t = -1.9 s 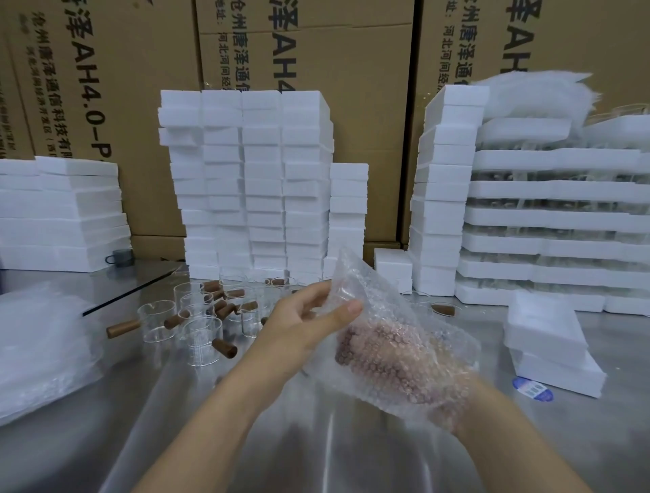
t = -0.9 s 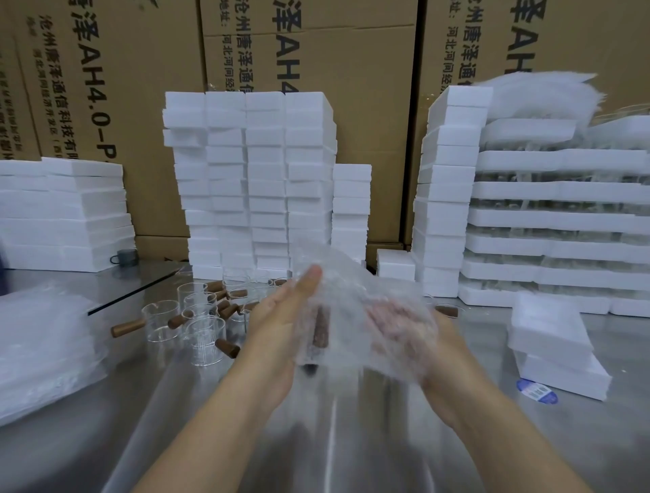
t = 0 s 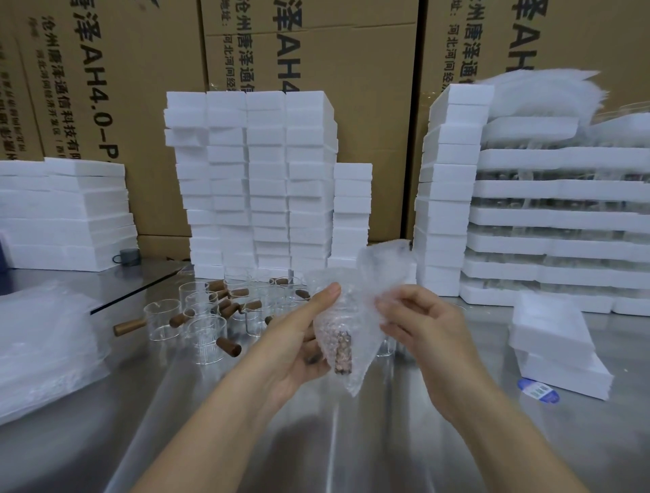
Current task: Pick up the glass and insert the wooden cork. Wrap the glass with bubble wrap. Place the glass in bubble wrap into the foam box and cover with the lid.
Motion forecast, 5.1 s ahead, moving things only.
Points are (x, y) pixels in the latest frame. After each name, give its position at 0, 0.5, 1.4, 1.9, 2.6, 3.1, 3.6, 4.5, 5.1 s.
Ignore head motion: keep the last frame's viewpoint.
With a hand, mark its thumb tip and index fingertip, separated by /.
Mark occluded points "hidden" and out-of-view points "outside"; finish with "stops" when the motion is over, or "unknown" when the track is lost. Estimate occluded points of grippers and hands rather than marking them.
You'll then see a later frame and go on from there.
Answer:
glass cup with wooden handle: (342, 323) (341, 321) (346, 339) (326, 320) (279, 290) (329, 313) (347, 352) (354, 365) (354, 365)
bubble wrap bag: (355, 315) (344, 319) (351, 354) (341, 321) (287, 282) (338, 314) (358, 352) (359, 363) (359, 363)
white foam box base: (551, 329) (551, 329) (551, 329) (551, 329) (428, 258) (360, 386) (376, 388) stops
white foam box lid: (569, 376) (569, 376) (569, 376) (569, 376) (569, 376) (569, 376) (569, 376) (569, 376) (547, 335)
left hand: (345, 289)/(347, 304) (344, 285)/(354, 295) (381, 336)/(376, 322) (357, 321)/(345, 305) (291, 265)/(291, 273) (355, 317)/(334, 298) (357, 363)/(344, 331) (321, 325)/(329, 331) (327, 329)/(323, 350)
right hand: (377, 306)/(379, 301) (368, 295)/(351, 318) (375, 319)/(369, 333) (452, 298)/(461, 273) (479, 273)/(468, 307) (387, 365)/(429, 386) (408, 361)/(420, 377) (493, 333)/(515, 312) (506, 360)/(525, 343)

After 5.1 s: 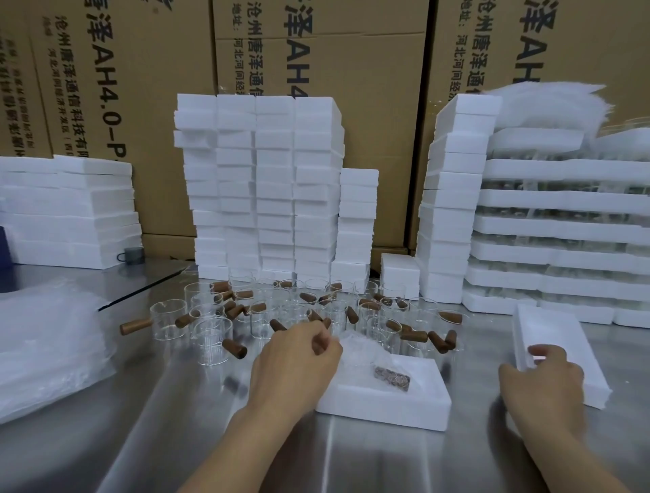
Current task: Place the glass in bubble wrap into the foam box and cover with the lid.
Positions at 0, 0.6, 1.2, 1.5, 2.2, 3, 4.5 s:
white foam box lid: (559, 348) (480, 281) (362, 297) (342, 305) (397, 339) (408, 372) (440, 364)
left hand: (334, 333)/(329, 355) (335, 327)/(339, 338) (331, 285)/(280, 259) (315, 282)/(265, 259) (326, 305)/(328, 304) (332, 322)/(333, 322) (352, 325)/(342, 334)
right hand: (509, 369)/(529, 353) (497, 307)/(507, 296) (419, 289)/(400, 289) (396, 319)/(388, 279) (439, 313)/(430, 317) (433, 336)/(431, 346) (437, 338)/(426, 348)

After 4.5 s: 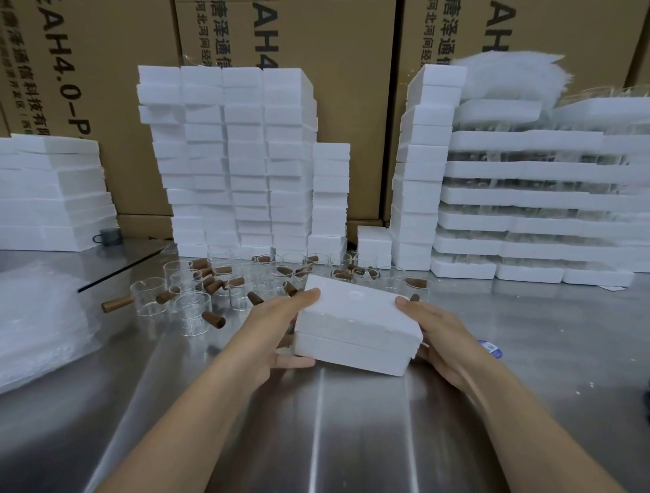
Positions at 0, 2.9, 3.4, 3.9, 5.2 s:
white foam box base: (353, 352) hidden hidden (376, 231) (376, 231)
white foam box lid: (360, 315) hidden hidden (377, 212) (377, 212)
two-piece white foam box: (332, 160) (332, 160) (332, 160) (332, 160) (498, 270)

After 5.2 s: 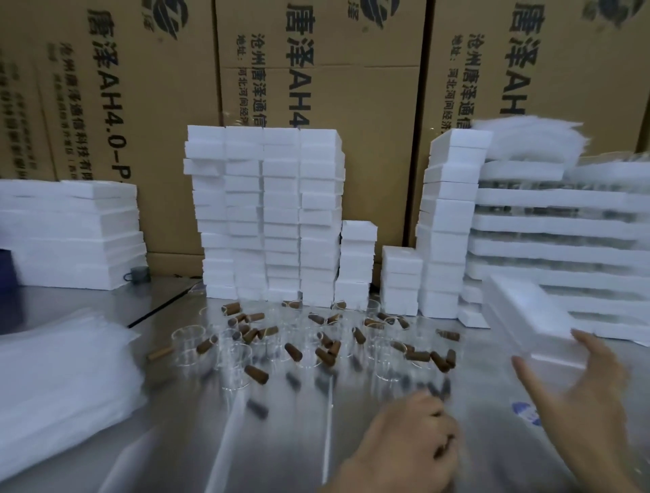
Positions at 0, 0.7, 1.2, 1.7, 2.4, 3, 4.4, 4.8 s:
two-piece white foam box: (533, 327) hidden hidden hidden (524, 361) (526, 362) (532, 374) (532, 374)
bubble wrap bag: hidden hidden hidden hidden (304, 488) (316, 454) stops
glass cup with wooden handle: (235, 366) (235, 366) (235, 366) (235, 366) (235, 366) (243, 366) (365, 284) (386, 293)

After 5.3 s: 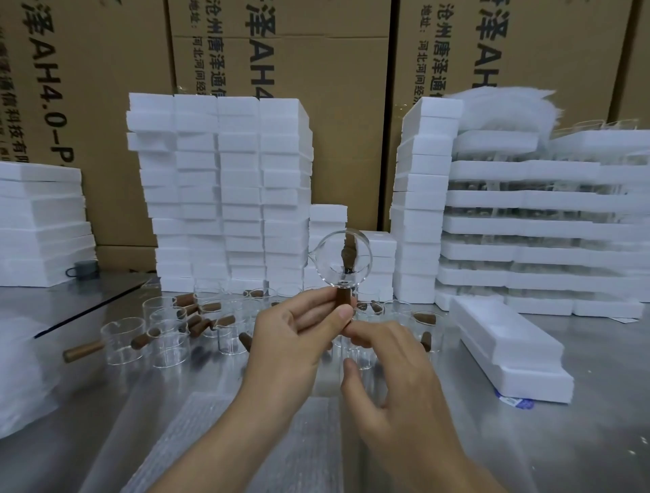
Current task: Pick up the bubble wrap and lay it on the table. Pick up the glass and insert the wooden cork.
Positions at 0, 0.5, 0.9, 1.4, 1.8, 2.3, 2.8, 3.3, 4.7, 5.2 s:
glass cup with wooden handle: (343, 259) (358, 273) (375, 279) (365, 281) (367, 277) (378, 273) (367, 306) (362, 304) (361, 310) (361, 312)
left hand: (349, 310)/(343, 288) (364, 327)/(345, 312) (382, 333)/(354, 311) (377, 333)/(359, 319) (376, 328)/(359, 316) (366, 333)/(361, 306) (346, 317)/(353, 312) (341, 315)/(359, 323) (349, 312)/(365, 322) (345, 311)/(371, 332)
right hand: (349, 363)/(342, 324) (354, 329)/(346, 311) (360, 310)/(340, 312) (359, 314)/(345, 326) (360, 307)/(345, 321) (373, 299)/(360, 306) (397, 313)/(391, 300) (365, 329)/(381, 295) (363, 337)/(381, 285) (363, 343)/(379, 288)

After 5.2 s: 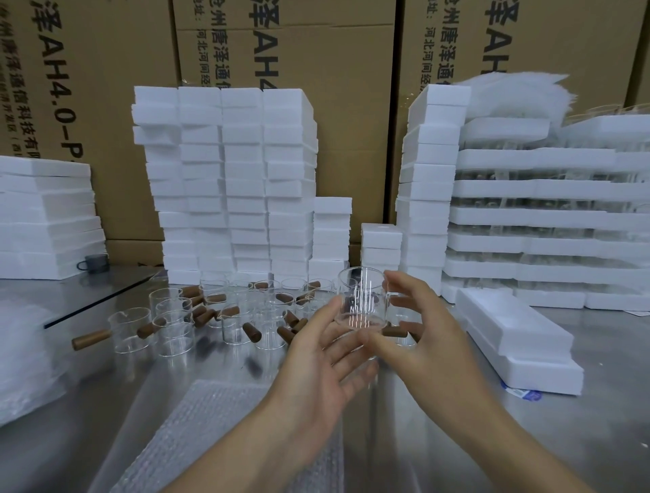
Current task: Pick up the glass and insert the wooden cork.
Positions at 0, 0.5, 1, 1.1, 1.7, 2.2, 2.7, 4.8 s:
bubble wrap bag: (229, 437) (229, 437) (229, 437) (229, 437) (254, 463) (273, 438) (279, 426) (382, 363)
glass cup with wooden handle: (362, 298) (356, 303) (343, 306) (337, 306) (390, 308) (354, 338) (347, 359) (346, 325)
left hand: (346, 298)/(372, 319) (338, 298)/(369, 317) (327, 297)/(351, 318) (317, 294)/(347, 315) (342, 407)/(298, 403) (316, 351)/(301, 370) (319, 318)/(310, 341) (334, 329)/(339, 304)
right hand: (365, 331)/(380, 275) (361, 334)/(378, 279) (367, 327)/(372, 297) (370, 323)/(361, 318) (403, 321)/(391, 337) (375, 341)/(373, 368) (358, 369)/(365, 401) unknown

